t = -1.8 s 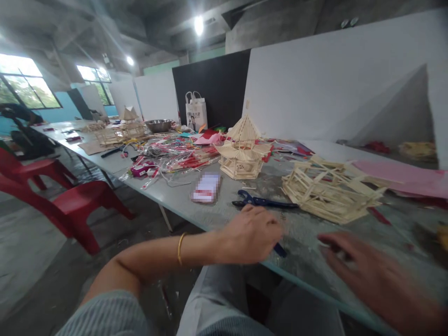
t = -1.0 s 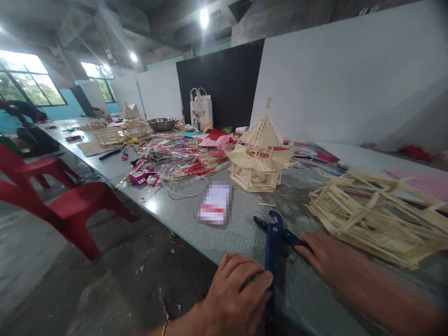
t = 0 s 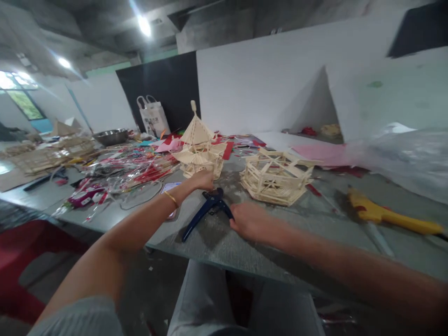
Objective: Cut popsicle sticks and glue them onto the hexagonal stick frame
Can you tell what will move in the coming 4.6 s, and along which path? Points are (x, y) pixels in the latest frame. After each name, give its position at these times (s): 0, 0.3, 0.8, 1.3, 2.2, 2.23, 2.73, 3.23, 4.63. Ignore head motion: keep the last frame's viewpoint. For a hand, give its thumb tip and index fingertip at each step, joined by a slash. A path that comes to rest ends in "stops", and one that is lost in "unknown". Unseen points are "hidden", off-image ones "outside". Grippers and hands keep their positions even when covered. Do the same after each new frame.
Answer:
hexagonal stick frame: (276, 177) (276, 177) (276, 177) (276, 177) (276, 177) (276, 177) (276, 177) (276, 177) (280, 187)
blue cutter: (214, 204) (220, 211) stops
short wooden stick piece: (226, 174) (232, 168) hidden hidden hidden hidden hidden (256, 140) (243, 179)
left hand: (209, 189)/(208, 189) (226, 172)/(224, 174) (278, 161)/(281, 162) (275, 166)/(277, 166) (275, 169)/(278, 170) (275, 169)/(278, 170) (271, 167)/(276, 169) (248, 150)/(248, 153) (246, 184)/(242, 186)
right hand: (232, 220)/(234, 220) (237, 233)/(243, 232) (327, 173)/(326, 184) (328, 178)/(327, 185) (323, 181)/(322, 187) (322, 181)/(321, 187) (314, 184)/(314, 188) (305, 198)/(301, 200) (316, 213)/(297, 202)

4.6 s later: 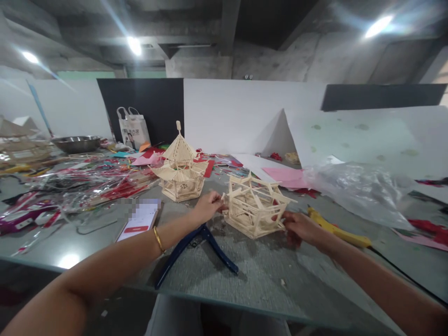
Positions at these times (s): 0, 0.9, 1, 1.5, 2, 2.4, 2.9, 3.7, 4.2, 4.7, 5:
hexagonal stick frame: (255, 205) (254, 211) (254, 211) (254, 212) (252, 215) stops
short wooden stick piece: (223, 197) (223, 213) (226, 214) (238, 185) (254, 188) hidden hidden hidden hidden hidden hidden
left hand: (225, 202)/(221, 204) (223, 216)/(222, 220) (225, 219)/(224, 223) (239, 193)/(235, 197) (250, 191)/(251, 193) (258, 192)/(259, 193) (263, 200)/(264, 200) stops
right hand: (284, 229)/(270, 219) (282, 221)/(283, 223) (282, 221)/(279, 222) (280, 216)/(274, 215) (283, 212)/(283, 219) (280, 215)/(280, 222) (280, 218)/(281, 223) (278, 219)/(278, 222) (279, 219)/(278, 224) (282, 219)/(286, 228) (292, 214)/(293, 224)

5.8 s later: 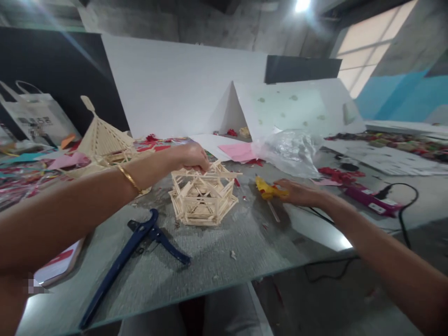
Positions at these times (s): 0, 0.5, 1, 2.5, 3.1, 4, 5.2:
yellow glue gun: (273, 191) (276, 172) (327, 202) (308, 201) (305, 199) (263, 180) (269, 190)
short wooden stick piece: hidden (219, 159) (241, 163) (232, 149) (238, 149) hidden hidden
left hand: (209, 172)/(207, 172) (221, 164)/(216, 165) (238, 170)/(236, 172) (236, 146)/(230, 150) (237, 145)/(230, 151) (210, 170)/(209, 168) (212, 180)/(212, 177)
right hand: (281, 195)/(275, 189) (277, 183)/(271, 176) (292, 210)/(298, 209) (282, 207)/(292, 210) (279, 205)/(287, 208) (263, 183)/(267, 183) (268, 183)/(263, 178)

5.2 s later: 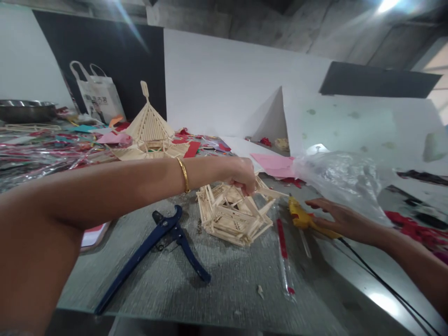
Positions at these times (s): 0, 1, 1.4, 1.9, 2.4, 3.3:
right hand: (312, 215)/(303, 206) (317, 218)/(311, 204) (318, 217)/(313, 203) (320, 217)/(313, 204) (322, 217)/(315, 204) (332, 220)/(324, 203)

